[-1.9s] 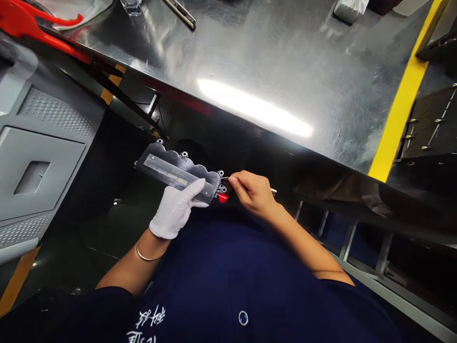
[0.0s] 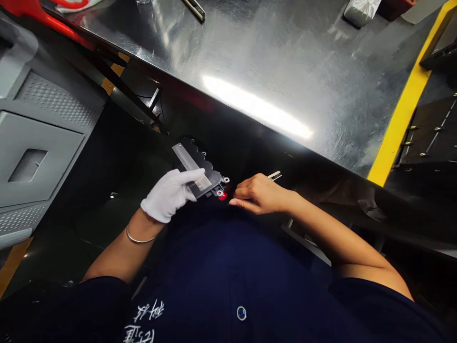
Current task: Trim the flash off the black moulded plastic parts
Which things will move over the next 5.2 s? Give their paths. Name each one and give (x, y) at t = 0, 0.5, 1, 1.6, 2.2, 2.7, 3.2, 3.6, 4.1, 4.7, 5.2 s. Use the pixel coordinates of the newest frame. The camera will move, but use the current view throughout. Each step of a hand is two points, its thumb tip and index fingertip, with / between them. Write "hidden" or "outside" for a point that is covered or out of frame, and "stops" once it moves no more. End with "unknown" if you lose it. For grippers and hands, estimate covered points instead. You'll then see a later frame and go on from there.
black moulded plastic housing with grey strip: (198, 170) (224, 169) (217, 197) (217, 199) (221, 202) (219, 196) (221, 197) (224, 194) (222, 192) (216, 189) (213, 188)
slim metal trimming knife: (256, 185) (255, 179) (247, 186) (246, 191) (248, 192) (250, 190) (253, 197) (255, 196) (254, 188) (255, 182) (256, 182)
left hand: (202, 170)/(206, 172) (215, 177)/(213, 179) (222, 178)/(215, 190) (218, 181)/(215, 188) (220, 182)/(217, 189) (218, 176)/(214, 185) (222, 181)/(215, 188) (221, 175)/(215, 185) (219, 168)/(209, 185) (219, 160)/(213, 178) (215, 160)/(210, 178)
right hand: (231, 206)/(242, 207) (224, 193)/(222, 162) (232, 184)/(225, 185) (235, 187)/(237, 200) (236, 191)/(240, 203) (241, 191)/(238, 199) (246, 208)/(242, 210) (231, 207)/(248, 202) (231, 197)/(242, 193) (244, 178)/(241, 185) (241, 176)/(238, 180)

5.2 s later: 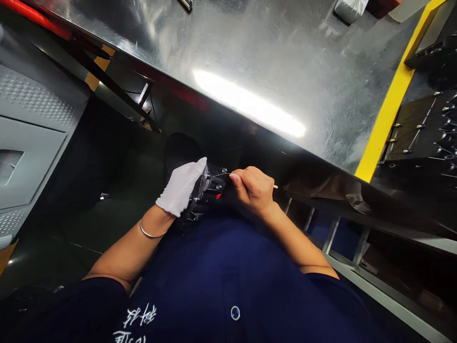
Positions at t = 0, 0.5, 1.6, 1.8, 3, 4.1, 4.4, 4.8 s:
black moulded plastic housing with grey strip: (204, 189) (205, 189) (215, 159) (239, 135) outside stops
black moulded plastic housing with grey strip: (408, 129) (408, 129) (408, 129) (408, 129) (424, 127) (246, 156) stops
slim metal trimming knife: (248, 181) (240, 186) (259, 182) (294, 106) hidden (315, 136) stops
left hand: (206, 159)/(202, 177) (207, 160)/(199, 180) (193, 125)/(202, 134) (238, 121)/(228, 95) (241, 140)/(234, 135) (251, 156)/(244, 135) stops
right hand: (233, 176)/(230, 179) (230, 185)/(228, 194) (221, 185)/(231, 150) (260, 101)/(261, 85) (437, 144)/(453, 142) (288, 117)/(286, 130) (289, 117)/(289, 131) (291, 118)/(288, 132)

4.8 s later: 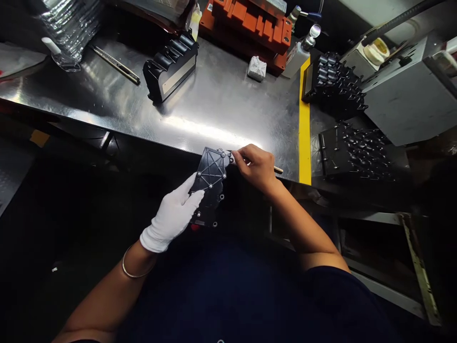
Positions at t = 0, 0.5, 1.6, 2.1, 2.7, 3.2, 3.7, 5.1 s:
black moulded plastic housing with grey strip: (210, 186) (211, 185) (209, 181) (210, 180) (210, 180) (212, 194) (173, 207) (161, 226)
slim metal trimming knife: (257, 163) (257, 175) (258, 169) (256, 175) (254, 183) (253, 176) (219, 207) (193, 231)
left hand: (206, 190)/(201, 171) (206, 190)/(203, 171) (205, 187)/(193, 169) (206, 187)/(198, 168) (205, 186)/(198, 168) (201, 207)/(200, 183) (147, 212)/(141, 193) (151, 215)/(150, 205)
right hand: (235, 154)/(237, 162) (233, 171)/(238, 179) (231, 167)/(235, 173) (233, 171)/(234, 176) (233, 175)/(233, 180) (235, 181)/(235, 177) (202, 214)/(202, 204) (182, 235)/(179, 230)

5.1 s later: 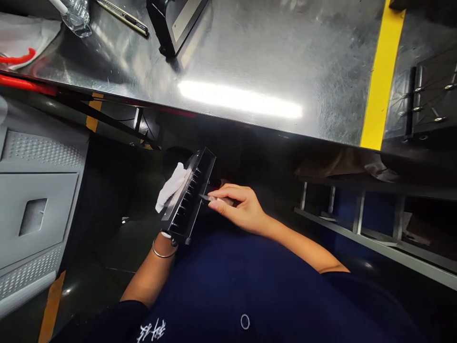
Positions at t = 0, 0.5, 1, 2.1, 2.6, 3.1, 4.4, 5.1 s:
black moulded plastic housing with grey strip: (190, 195) (182, 186) (174, 175) (108, 164) (140, 170) (177, 170) (187, 225) (199, 209)
slim metal trimming knife: (220, 200) (230, 179) (233, 178) (224, 178) (226, 174) (228, 198) (241, 163) (241, 175)
right hand: (209, 202)/(206, 198) (215, 180)/(213, 178) (207, 190)/(207, 173) (218, 175)/(217, 176) (215, 172)/(213, 170) (215, 201)/(211, 198) (225, 181)/(222, 176) (219, 174)/(219, 180)

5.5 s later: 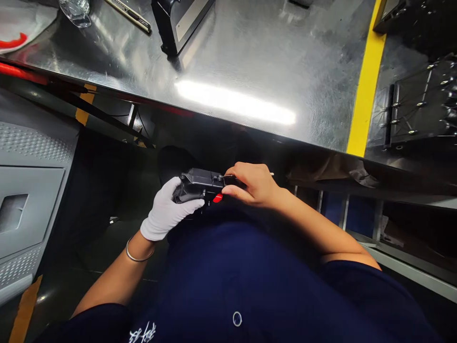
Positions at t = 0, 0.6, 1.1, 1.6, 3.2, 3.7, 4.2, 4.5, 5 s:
black moulded plastic housing with grey strip: (201, 187) (205, 193) (198, 192) (210, 209) (200, 172) (191, 178) (191, 182) (190, 182) (194, 193)
slim metal trimming knife: (248, 176) (251, 182) (250, 183) (244, 188) (240, 168) (230, 174) (230, 176) (230, 173) (227, 181)
left hand: (202, 199)/(190, 184) (206, 207)/(199, 186) (198, 202)/(193, 182) (201, 213)/(207, 198) (188, 171)/(172, 156) (192, 175)/(196, 168) (192, 177)/(197, 168) (188, 184)/(194, 174) (196, 194)/(201, 184)
right hand: (223, 189)/(227, 182) (221, 209)/(238, 196) (235, 183)/(236, 192) (230, 191)/(238, 200) (222, 169)/(226, 174) (224, 170)/(216, 166) (218, 173)/(218, 177) (224, 168)/(227, 176) (221, 178)/(222, 186)

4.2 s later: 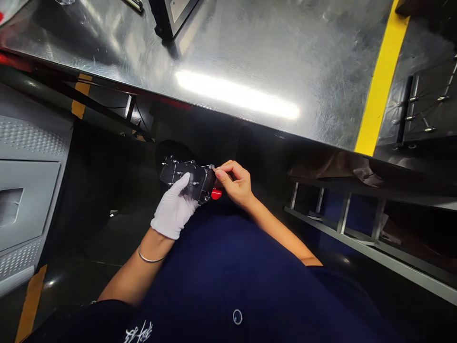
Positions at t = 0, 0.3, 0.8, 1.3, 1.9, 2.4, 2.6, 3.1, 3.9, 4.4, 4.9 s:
black moulded plastic housing with grey strip: (189, 179) (187, 179) (190, 191) (186, 186) (187, 184) (206, 180) (186, 168) (181, 172) (185, 187) (188, 184) (195, 193)
slim metal trimming knife: (228, 174) (229, 170) (226, 180) (238, 198) (239, 190) (263, 173) (243, 174) (239, 174) (235, 190) (242, 178) (246, 169)
left hand: (189, 174)/(195, 165) (185, 181)/(191, 171) (193, 193)/(198, 182) (193, 196)/(199, 182) (192, 186)/(195, 179) (184, 184)/(190, 194) (189, 188)/(188, 171) (183, 174)/(183, 156) (190, 200)/(194, 177) (192, 185)/(197, 170) (189, 190)/(195, 181)
right hand: (215, 171)/(216, 174) (222, 166)/(225, 173) (219, 176)/(220, 184) (214, 227)/(231, 209) (214, 211)/(232, 204) (239, 185)/(237, 163) (225, 176)/(222, 163) (222, 166)/(222, 172) (211, 226)/(223, 204) (214, 194)/(230, 190) (222, 186)/(230, 188)

